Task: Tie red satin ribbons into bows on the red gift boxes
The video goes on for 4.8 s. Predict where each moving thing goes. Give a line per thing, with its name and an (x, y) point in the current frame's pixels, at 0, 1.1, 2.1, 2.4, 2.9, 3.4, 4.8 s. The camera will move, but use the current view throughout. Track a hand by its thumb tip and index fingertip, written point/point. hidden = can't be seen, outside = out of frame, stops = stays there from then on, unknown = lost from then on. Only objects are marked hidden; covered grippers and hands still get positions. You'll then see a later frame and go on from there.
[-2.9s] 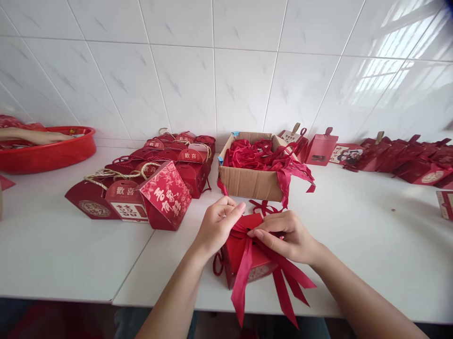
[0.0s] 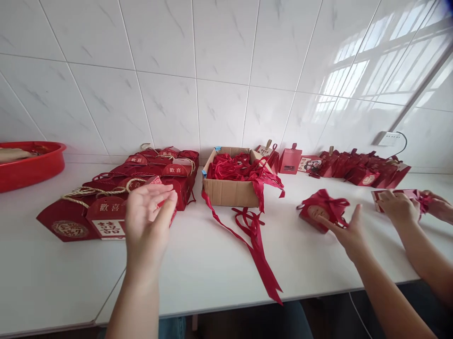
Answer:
red hexagonal gift box with satin bow: (322, 213) (299, 183) stops
red floral gift box with gold characters: (161, 193) (156, 220) (170, 206) stops
cardboard box of red ribbons: (234, 178) (234, 178) (233, 188) (232, 189) (235, 193) (233, 184) (219, 180)
left hand: (184, 195)/(171, 190) (147, 211)/(124, 191) (226, 217)/(228, 202) (223, 218)/(228, 217) (218, 240)/(227, 241) (217, 254)/(228, 247) (222, 226)/(228, 202)

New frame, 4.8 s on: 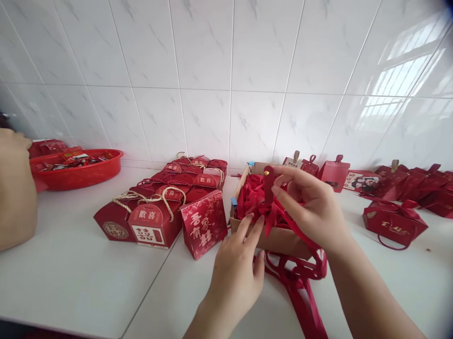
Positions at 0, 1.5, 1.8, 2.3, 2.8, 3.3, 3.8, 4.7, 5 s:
cardboard box of red ribbons: (273, 212) (273, 212) (273, 212) (273, 212) (265, 188) (258, 186) stops
red leather handle strap: (269, 186) (238, 273) (232, 269) (223, 272) (223, 266) (226, 256) (223, 262) (218, 248) (220, 253)
red leather handle strap: hidden (227, 295) (225, 297) (232, 299) (231, 290) (232, 275) (233, 285) (224, 272) (220, 280)
left hand: (258, 251)/(264, 221) (247, 282)/(245, 284) (248, 278)/(247, 282) (248, 272)/(244, 278) (243, 264)/(239, 268) (241, 256)/(234, 258) (241, 264)/(233, 265) (224, 231)/(217, 234) (219, 232)/(211, 227)
right hand: (277, 190)/(267, 171) (249, 269)/(231, 274) (249, 261)/(244, 275) (291, 260)/(294, 272) (268, 217)/(264, 217) (252, 242)/(232, 236) (248, 254)/(241, 266) (226, 233)/(224, 232) (219, 238)/(225, 235)

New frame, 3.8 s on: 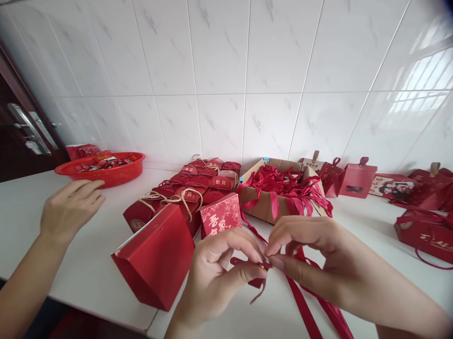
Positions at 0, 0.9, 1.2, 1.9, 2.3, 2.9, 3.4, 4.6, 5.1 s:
red floral gift box with gold characters: (221, 218) (221, 218) (221, 218) (224, 226) (231, 230) (248, 244) (257, 238) (258, 254) (250, 266)
red leather handle strap: (249, 265) (243, 250) (244, 256) (261, 226) (244, 228) (249, 236) (256, 227) (207, 223) (211, 256)
red leather handle strap: (259, 289) (254, 275) (246, 283) stops
left hand: (268, 269)/(261, 269) (247, 233)/(241, 237) (241, 235)/(234, 229) (218, 214)/(205, 200) (220, 213)/(220, 213) (240, 222)/(239, 225) (260, 233)/(231, 202) (183, 213)/(169, 214) (225, 244)/(232, 226)
right hand: (274, 260)/(268, 271) (251, 236)/(249, 235) (243, 241)/(248, 238) (262, 206)/(262, 207) (252, 215)/(250, 217) (250, 219)/(246, 221) (257, 208)/(268, 206) (253, 236)/(263, 228) (249, 269)/(256, 269)

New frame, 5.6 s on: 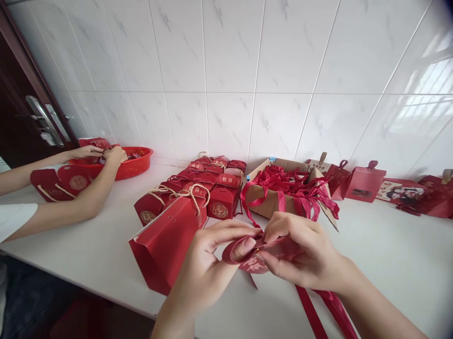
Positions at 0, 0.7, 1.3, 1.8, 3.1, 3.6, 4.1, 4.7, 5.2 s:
red floral gift box with gold characters: (263, 254) (273, 234) (275, 231) (274, 223) (408, 218) stops
red leather handle strap: (235, 250) (244, 267) (239, 266) (236, 264) hidden (413, 200) stops
white printed wedding card: hidden hidden hidden hidden hidden hidden hidden (309, 162) (242, 201)
left hand: (254, 243)/(265, 240) (253, 255)/(260, 255) (266, 258)/(273, 254) (264, 254)/(267, 256) (269, 215)/(265, 197) (251, 207)/(243, 194) (248, 209)/(246, 203) (255, 207)/(249, 201) (234, 203)/(234, 202)
right hand: (264, 254)/(272, 251) (276, 253)/(282, 259) (279, 252)/(283, 260) (275, 247)/(278, 260) (398, 167)/(395, 163) (298, 176)/(300, 172) (296, 168)/(299, 165) (331, 158)/(340, 147) (325, 170)/(326, 162)

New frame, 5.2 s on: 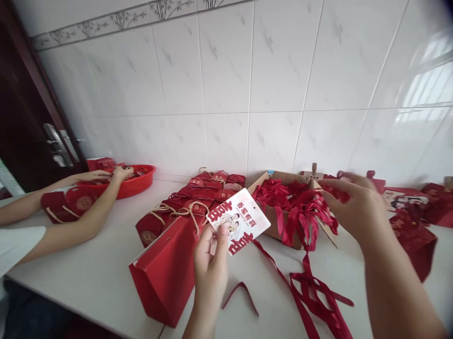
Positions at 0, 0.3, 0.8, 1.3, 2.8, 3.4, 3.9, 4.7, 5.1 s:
white printed wedding card: (238, 221) (244, 225) (313, 185) (325, 182) (251, 250) stops
plain red gift box: (167, 270) (167, 270) (176, 270) (216, 246) (249, 270) (248, 269) stops
left hand: (230, 224)/(231, 223) (237, 235)/(237, 229) (172, 258)/(150, 241) (212, 240)/(197, 219) (233, 237)/(237, 241) (240, 238)/(239, 235) (242, 239)/(241, 235) (246, 240)/(240, 231) (245, 241)/(238, 248)
right hand: (317, 187)/(318, 179) (264, 219)/(253, 207) (319, 189)/(317, 185) (333, 186)/(338, 181) (254, 241)/(249, 236) (247, 247)/(244, 243) (249, 246)/(245, 241) (249, 244)/(248, 239) (274, 181)/(269, 181)

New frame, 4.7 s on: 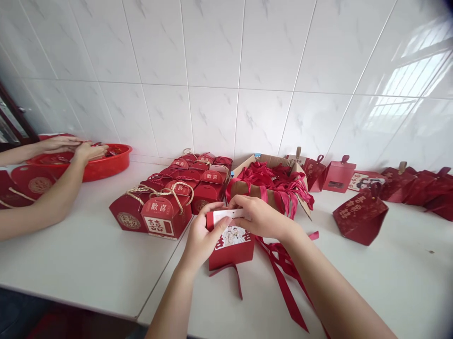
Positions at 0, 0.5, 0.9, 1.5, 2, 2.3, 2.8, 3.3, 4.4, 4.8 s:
white printed wedding card: (231, 229) (233, 228) (233, 227) (235, 227) (236, 228) (235, 227) (234, 227) (234, 227) (258, 264) (265, 263)
plain red gift box: (230, 242) (230, 239) (229, 238) (231, 236) (232, 237) (231, 237) (230, 238) (230, 240) (252, 274) (260, 273)
red leather handle strap: hidden hidden hidden hidden hidden hidden hidden (275, 266) (265, 224) (263, 216)
left hand: (229, 217)/(223, 209) (229, 218)/(221, 225) (232, 215)/(225, 224) (233, 216)/(227, 224) (232, 217)/(226, 225) (232, 218)/(226, 225) (232, 218)/(224, 226) (229, 218)/(228, 224) (251, 250)/(242, 256) (260, 249)/(251, 254)
right hand: (232, 220)/(231, 215) (259, 160)/(254, 161) unknown

